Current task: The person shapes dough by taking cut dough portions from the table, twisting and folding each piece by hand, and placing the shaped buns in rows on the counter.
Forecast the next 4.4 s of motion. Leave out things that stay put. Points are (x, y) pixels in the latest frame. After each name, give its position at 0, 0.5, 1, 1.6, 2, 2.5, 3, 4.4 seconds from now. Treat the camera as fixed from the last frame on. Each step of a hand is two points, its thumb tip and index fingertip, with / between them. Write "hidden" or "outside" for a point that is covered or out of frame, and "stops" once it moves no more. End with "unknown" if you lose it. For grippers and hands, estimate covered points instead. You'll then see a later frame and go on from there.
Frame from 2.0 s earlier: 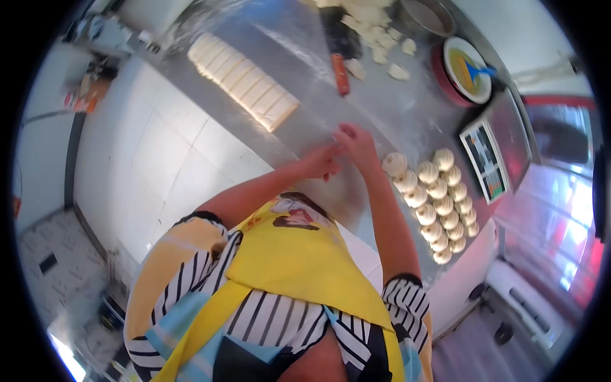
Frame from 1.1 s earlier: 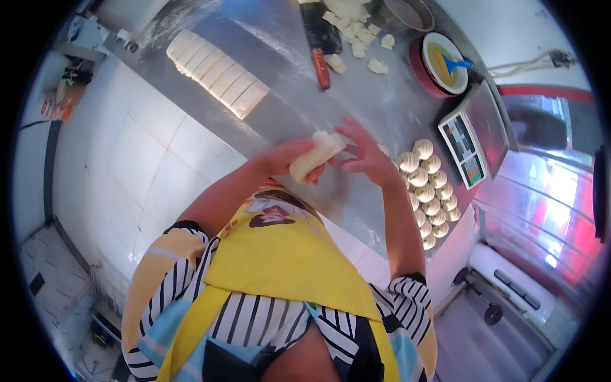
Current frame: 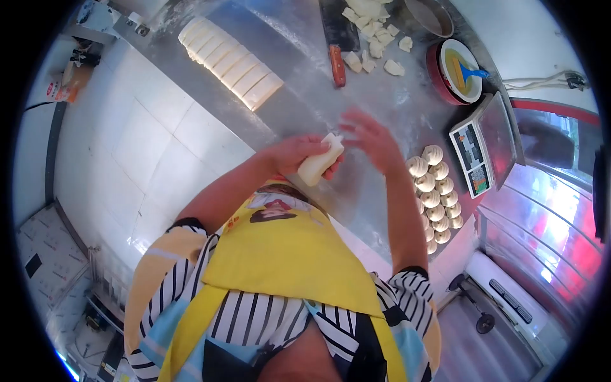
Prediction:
dough portion: (320, 160) (353, 151) (358, 165) (350, 179) (352, 177) (348, 170) (338, 173) (374, 138)
left hand: (328, 140)/(340, 155) (350, 138)/(349, 132) (347, 158)/(349, 149) (348, 168)/(348, 168) (345, 183)/(351, 177) (346, 168)/(349, 161) (335, 167)/(334, 157) (342, 137)/(341, 126)
right hand: (360, 125)/(357, 106) (358, 165)/(363, 152) (357, 174)/(364, 161) (358, 188)/(359, 175) (356, 165)/(361, 160) (354, 166)/(347, 169) (343, 179)/(347, 176) (345, 127)/(346, 125)

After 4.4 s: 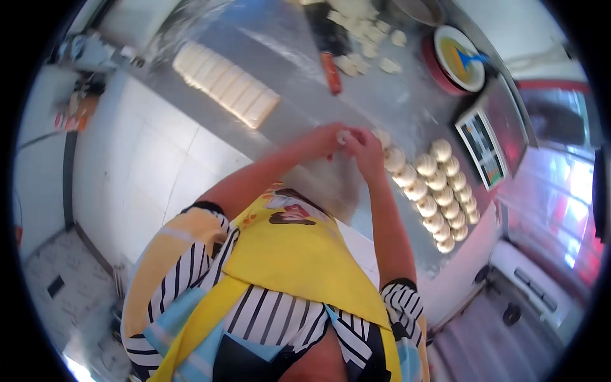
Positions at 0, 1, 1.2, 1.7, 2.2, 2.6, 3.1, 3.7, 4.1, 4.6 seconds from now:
dough portion: (261, 109) (316, 178) (315, 200) (305, 201) (328, 136) (331, 154) (341, 170) (339, 175) (328, 173) (329, 173)
left hand: (342, 145)/(341, 134) (316, 155)/(331, 182) (324, 176)/(331, 207) (317, 186)/(322, 189) (320, 128)/(325, 127) (327, 147)/(329, 147) (332, 168)/(337, 163) (333, 174)/(341, 163) (323, 169)/(326, 160) (322, 171)/(324, 165)
right hand: (343, 136)/(345, 133) (339, 189)/(343, 151) (338, 209)/(334, 183) (382, 117)/(381, 108) (332, 152)/(341, 137) (339, 167)/(344, 158) (346, 182)/(348, 169) (350, 166)/(339, 170) (335, 178)/(340, 171) (336, 177)/(341, 173)

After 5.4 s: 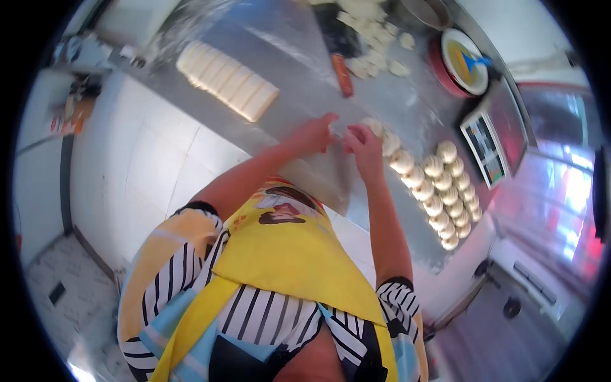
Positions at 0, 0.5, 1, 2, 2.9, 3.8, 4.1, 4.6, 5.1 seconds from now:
dough portion: (260, 102) (261, 105) (316, 165) (317, 131) (339, 171) (349, 175) (338, 174) (337, 176) (369, 172)
left hand: (335, 139)/(334, 124) (275, 117)/(287, 110) (312, 144)/(330, 169) (313, 123)/(318, 114) (330, 157)/(336, 148) (343, 174)/(349, 163) (333, 168)/(334, 160) (329, 173)/(331, 165) (361, 166)/(362, 159)
right hand: (344, 134)/(347, 131) (265, 104)/(280, 98) (336, 174)/(329, 135) (326, 148)/(330, 130) (342, 192)/(343, 171) (360, 164)/(347, 170) (344, 177)/(346, 176) (344, 178)/(350, 174) (376, 174)/(379, 174)

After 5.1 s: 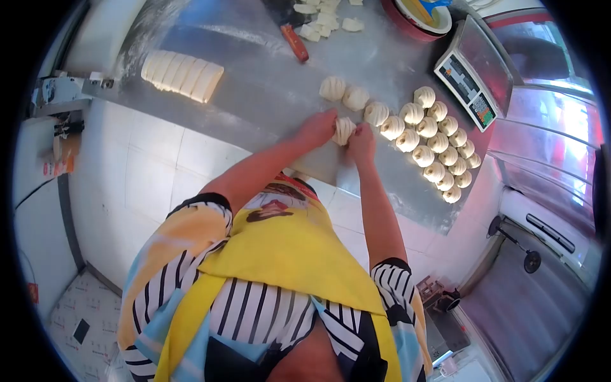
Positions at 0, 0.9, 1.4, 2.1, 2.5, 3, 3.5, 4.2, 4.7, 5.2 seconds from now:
dough portion: (208, 83) (201, 76) (215, 106) (213, 134) (203, 135) (213, 127) (221, 93) (249, 101) (251, 104) (270, 113)
left hand: (333, 126)/(333, 119) (214, 91)/(228, 85) (206, 90)/(235, 106) (200, 110)/(231, 139) (194, 109)/(219, 142) (212, 104)/(228, 128) (211, 81)/(233, 84) (242, 88)/(250, 93) (248, 94)/(253, 88) (255, 111)/(255, 97)
right hand: (353, 132)/(356, 132) (204, 75)/(216, 66) (246, 114)/(255, 84) (230, 133)/(227, 114) (230, 128)/(229, 103) (230, 128)/(229, 112) (275, 28)/(288, 7) (252, 112)/(254, 92) (248, 123)/(250, 104) (275, 96)/(274, 96)

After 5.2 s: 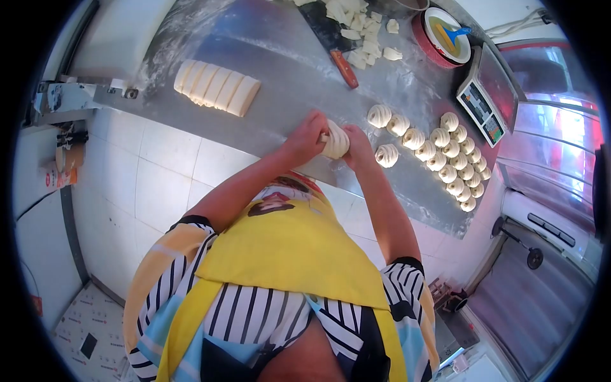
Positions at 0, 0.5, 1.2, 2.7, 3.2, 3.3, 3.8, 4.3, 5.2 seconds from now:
dough portion: (334, 140) (327, 134) (320, 140) (363, 137) stops
dough portion: (243, 96) (243, 96) (243, 96) (279, 103) (292, 152) (291, 156) (284, 160) (295, 114) (303, 127)
left hand: (325, 140)/(327, 126) (321, 136)/(324, 129) (312, 138)/(313, 131) (269, 93)/(290, 95) (290, 119)/(314, 158) (291, 126)/(311, 162) (292, 143)/(299, 165) (290, 109)/(299, 102) (298, 119)/(304, 107)
right hand: (338, 124)/(333, 123) (338, 132)/(330, 135) (328, 143)/(334, 137) (291, 127)/(298, 118) (319, 156)/(314, 132) (322, 152)/(319, 134) (308, 160)/(301, 150) (315, 121)/(318, 105) (310, 145)/(307, 124)

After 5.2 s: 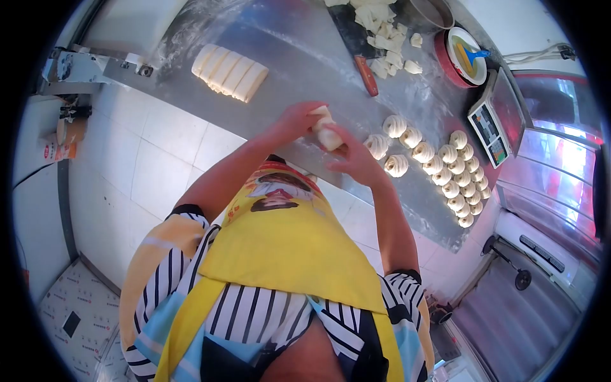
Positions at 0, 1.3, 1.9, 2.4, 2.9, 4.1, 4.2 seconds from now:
dough portion: (326, 129) (319, 145) (319, 144) (345, 136) hidden hidden hidden
dough portion: (250, 82) (250, 82) (250, 82) (250, 82) (250, 82) (306, 139) (305, 143)
left hand: (320, 120)/(327, 109) (312, 145)/(313, 133) (310, 145)/(313, 134) (335, 135)/(336, 126) (323, 128)/(323, 116) (306, 110)/(324, 144) (309, 121)/(321, 150)
right hand: (332, 148)/(331, 127) (325, 152)/(327, 145) (326, 147)/(329, 145) (353, 147)/(358, 138) (323, 98)/(327, 91) (326, 144)/(321, 125) (326, 143)/(323, 130)

